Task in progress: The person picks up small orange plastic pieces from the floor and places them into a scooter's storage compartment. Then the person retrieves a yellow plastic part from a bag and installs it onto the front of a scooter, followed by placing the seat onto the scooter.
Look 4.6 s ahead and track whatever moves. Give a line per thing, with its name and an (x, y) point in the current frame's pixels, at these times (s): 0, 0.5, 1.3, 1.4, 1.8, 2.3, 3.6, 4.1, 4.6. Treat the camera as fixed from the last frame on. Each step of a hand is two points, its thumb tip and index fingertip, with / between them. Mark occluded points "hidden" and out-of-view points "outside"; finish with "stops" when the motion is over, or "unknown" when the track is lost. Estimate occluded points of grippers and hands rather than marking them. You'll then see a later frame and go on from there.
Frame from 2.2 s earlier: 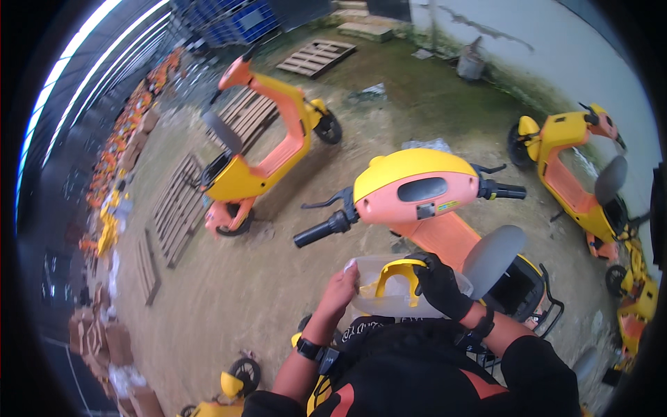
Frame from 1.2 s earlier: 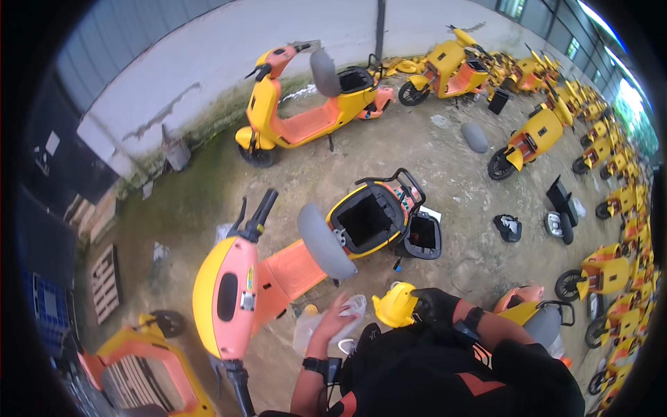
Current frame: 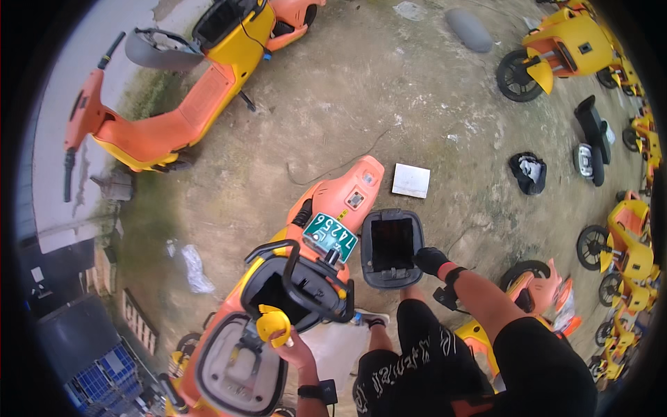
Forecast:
yellow U-shaped plastic cover: (273, 325) hidden hidden hidden (286, 328) (292, 307) outside outside outside
small orange plastic pieces: hidden hidden hidden hidden (392, 246) (420, 267) hidden hidden hidden
left hand: (293, 330)/(283, 332) (298, 319)/(290, 321) (299, 329)/(289, 331) (299, 329)/(289, 331) (301, 317)/(289, 317) (303, 304)/(290, 306) outside outside outside
right hand: (415, 263)/(419, 264) (387, 240)/(389, 237) (394, 246)/(398, 244) (389, 239)/(392, 238) (394, 246)/(392, 246) (419, 269)/(419, 268) outside outside outside

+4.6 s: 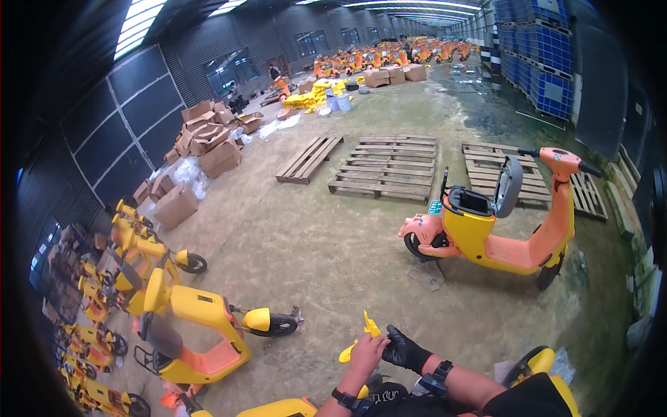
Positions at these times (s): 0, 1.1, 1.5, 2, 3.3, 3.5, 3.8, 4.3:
yellow U-shaped plastic cover: (365, 333) (362, 217) (354, 205) (327, 216) (475, 138) (486, 143) (502, 152) (510, 151)
left hand: (389, 342)/(384, 339) (366, 220)/(366, 223) (355, 205)/(352, 208) (329, 208)/(325, 209) (474, 133)/(476, 134) (484, 138)/(486, 140) (500, 146)/(501, 149) (509, 147)/(508, 149)
right hand: (389, 329)/(382, 336) (424, 199)/(415, 200) (415, 173)/(412, 175) (427, 173)/(421, 172) (481, 154)/(473, 151) (486, 155)/(477, 155) (499, 155)/(491, 156) (507, 151)/(501, 149)

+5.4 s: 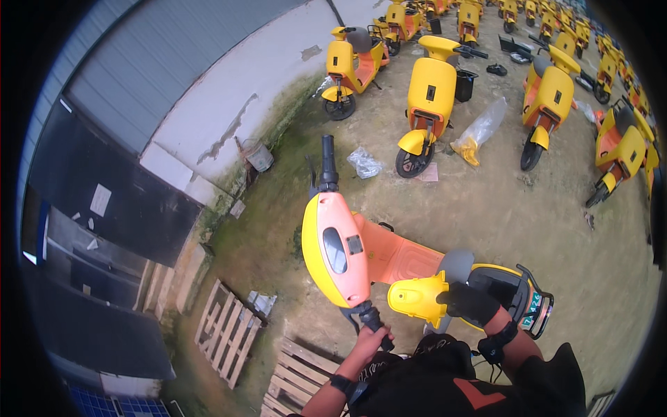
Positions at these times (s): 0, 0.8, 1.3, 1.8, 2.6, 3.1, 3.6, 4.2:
yellow U-shaped plastic cover: (419, 297) (400, 315) (405, 354) (393, 345) (364, 323) (370, 286) (382, 269) (388, 252)
yellow and orange scooter with raised seat: (406, 261) (416, 265) (417, 270) (412, 270) (391, 274) stops
left hand: (387, 328)/(388, 329) (301, 320)/(300, 319) (288, 293)/(287, 293) (294, 296)/(292, 293) (323, 332)/(320, 321) (355, 282)/(364, 283) (364, 269)/(373, 268) (344, 275)/(340, 268)
right hand: (441, 295)/(445, 302) (411, 318)/(414, 326) (412, 361)/(408, 368) (400, 352)/(400, 360) (373, 330)/(373, 337) (377, 299)/(398, 284) (379, 288)/(398, 264) (382, 272)/(399, 247)

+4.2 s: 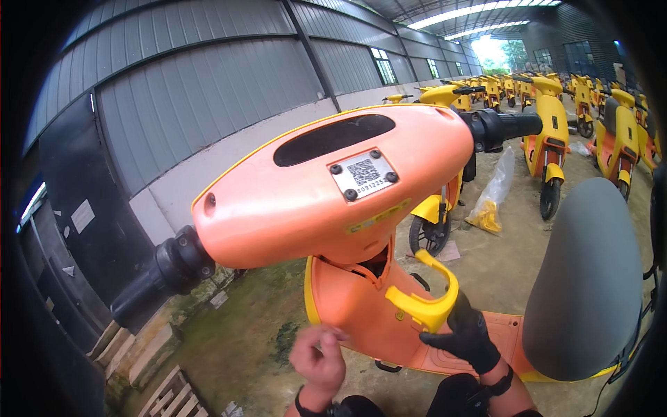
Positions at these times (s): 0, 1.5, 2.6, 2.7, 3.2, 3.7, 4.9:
yellow U-shaped plastic cover: (429, 299) (392, 259) (376, 256) (375, 255) (375, 257) (372, 257) (379, 255)
left hand: (344, 338)/(335, 322) (340, 282)/(313, 243) (338, 283)/(311, 245) (337, 283)/(311, 245) (332, 263)/(317, 233) (329, 264)/(315, 236) (328, 257)/(319, 230)
right hand: (421, 339)/(447, 287) (394, 295)/(407, 240) (384, 285)/(391, 232) (387, 280)/(390, 233) (382, 281)/(390, 234) (381, 275)/(396, 231) (385, 282)/(391, 239)

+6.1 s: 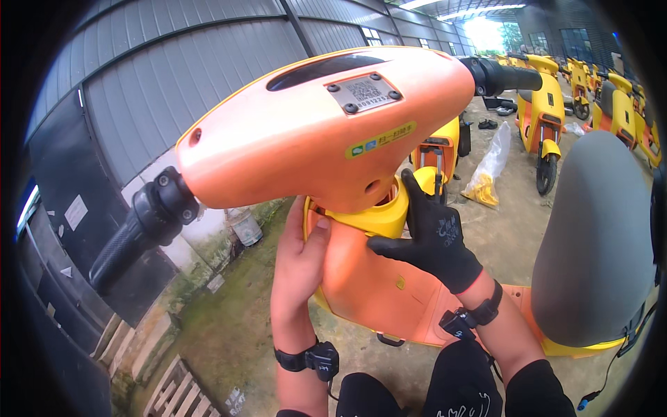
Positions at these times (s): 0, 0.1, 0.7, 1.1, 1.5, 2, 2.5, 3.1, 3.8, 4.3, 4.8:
yellow U-shaped plastic cover: (377, 216) (377, 215) (377, 214) (376, 215) (371, 216) (373, 215) (373, 216) (362, 220) (373, 216) stops
left hand: (326, 219)/(315, 188) (326, 219)/(315, 187) (326, 220)/(316, 187) (325, 221)/(315, 190) (324, 221)/(314, 191) (329, 220)/(315, 194) (341, 215)/(330, 191) (329, 219)/(319, 191) (315, 222)/(303, 200) (322, 220)/(312, 195) (329, 220)/(319, 196)
right hand: (376, 244)/(408, 177) (373, 241)/(411, 170) (373, 240)/(412, 170) (372, 243)/(414, 174) (388, 221)/(405, 173) (384, 224)/(404, 177) (389, 224)/(392, 172) (373, 220)/(379, 181) (429, 183)/(419, 195) (440, 152)/(423, 172) (445, 202)/(433, 216)

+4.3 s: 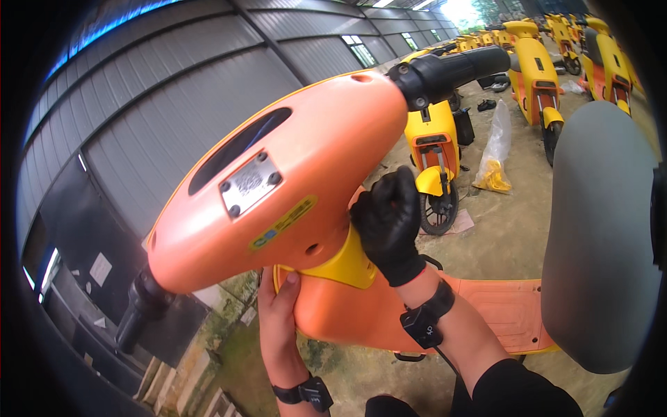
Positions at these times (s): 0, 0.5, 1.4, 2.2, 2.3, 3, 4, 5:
small orange plastic pieces: hidden hidden (466, 339) (485, 363) (482, 364) (479, 358) hidden hidden
left hand: (294, 273)/(286, 246) (301, 272)/(293, 246) (419, 363)/(447, 350) (484, 363)/(495, 355) (479, 363)/(489, 355) (479, 356)/(489, 346) (522, 338)/(524, 339) (533, 328)/(531, 325)
right hand: (407, 174)/(391, 202) (428, 223)/(417, 242) (471, 315)/(454, 325) (532, 383)/(526, 382) (547, 385)/(541, 386) (633, 306)/(643, 286) (631, 309)/(640, 294) (626, 301)/(625, 310)

